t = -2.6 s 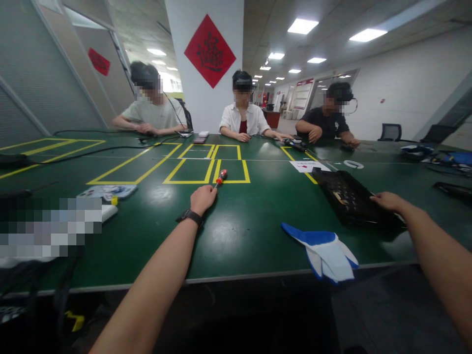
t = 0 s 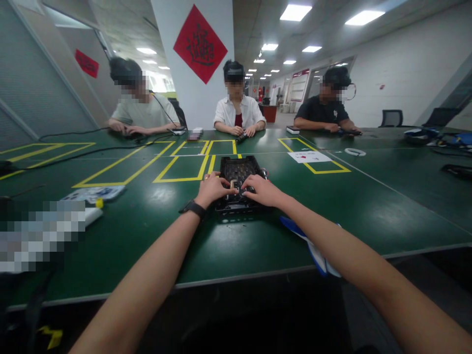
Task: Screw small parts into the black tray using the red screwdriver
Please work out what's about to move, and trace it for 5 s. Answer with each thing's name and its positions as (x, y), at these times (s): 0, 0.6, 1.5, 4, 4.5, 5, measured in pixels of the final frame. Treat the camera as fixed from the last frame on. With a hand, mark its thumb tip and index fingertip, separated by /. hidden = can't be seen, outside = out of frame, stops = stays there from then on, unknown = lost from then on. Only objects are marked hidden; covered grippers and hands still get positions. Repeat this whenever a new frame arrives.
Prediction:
small brass metal part: (233, 185) (235, 188) (236, 189) (231, 187) (232, 196) (232, 205)
left hand: (236, 191)/(229, 185) (235, 191)/(232, 183) (225, 179)/(233, 179) unknown
right hand: (245, 193)/(242, 189) (244, 195)/(241, 186) (246, 190)/(242, 184) (241, 190)/(235, 186) (242, 197)/(240, 197) (241, 207)/(236, 203)

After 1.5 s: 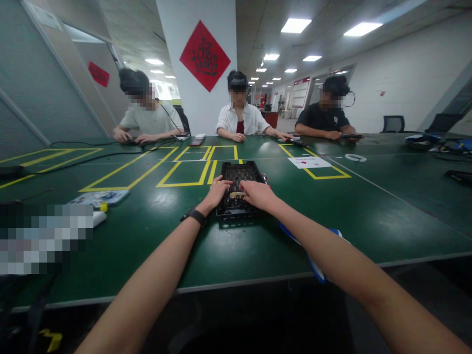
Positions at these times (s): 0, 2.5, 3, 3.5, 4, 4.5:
small brass metal part: (237, 195) (231, 192) (231, 201) (231, 210) stops
right hand: (246, 196)/(243, 190) (241, 196)/(236, 192) (242, 203)/(241, 203) (241, 213)/(237, 208) stops

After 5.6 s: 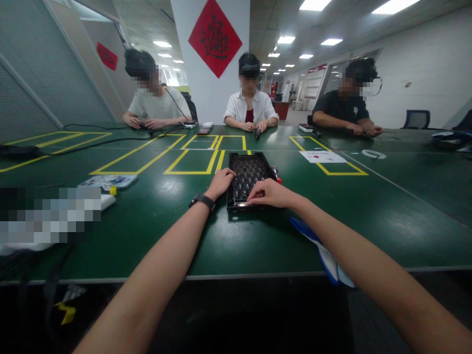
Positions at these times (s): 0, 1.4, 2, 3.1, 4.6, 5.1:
left hand: (230, 177)/(236, 177) (230, 176)/(236, 177) (229, 176)/(236, 177) (228, 171)/(226, 170) (232, 169)/(234, 164) (231, 170)/(235, 168)

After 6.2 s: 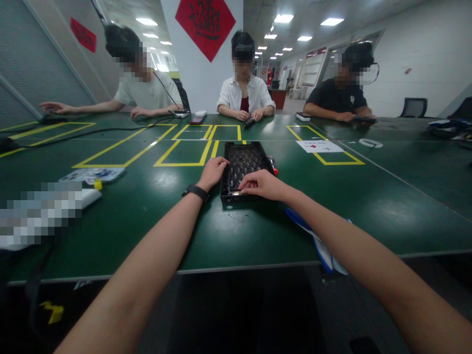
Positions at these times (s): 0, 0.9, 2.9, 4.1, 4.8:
red and black screwdriver: (275, 170) (275, 170) hidden (255, 157) (265, 152)
left hand: (225, 163)/(229, 164) (225, 162)/(229, 164) (221, 165)/(230, 168) (229, 167)/(215, 177) (235, 169)/(233, 168)

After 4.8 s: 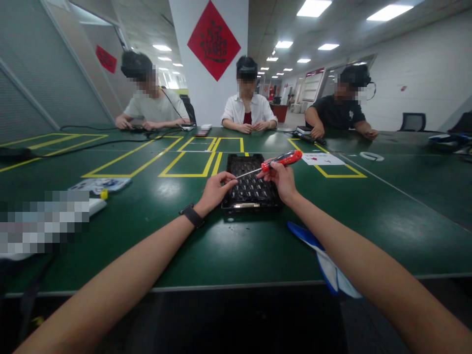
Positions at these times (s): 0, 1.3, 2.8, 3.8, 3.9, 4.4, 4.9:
left hand: (237, 182)/(236, 180) (240, 184)/(239, 176) (229, 175)/(239, 195) (245, 192)/(239, 193) (246, 194)/(240, 193) (242, 191)/(244, 190) (243, 190)/(244, 191)
right hand: (273, 163)/(265, 165) (275, 160)/(268, 165) (257, 168)/(251, 180) (256, 171)/(251, 179) (256, 171)/(251, 178) (254, 171)/(251, 165) (257, 169)/(253, 165)

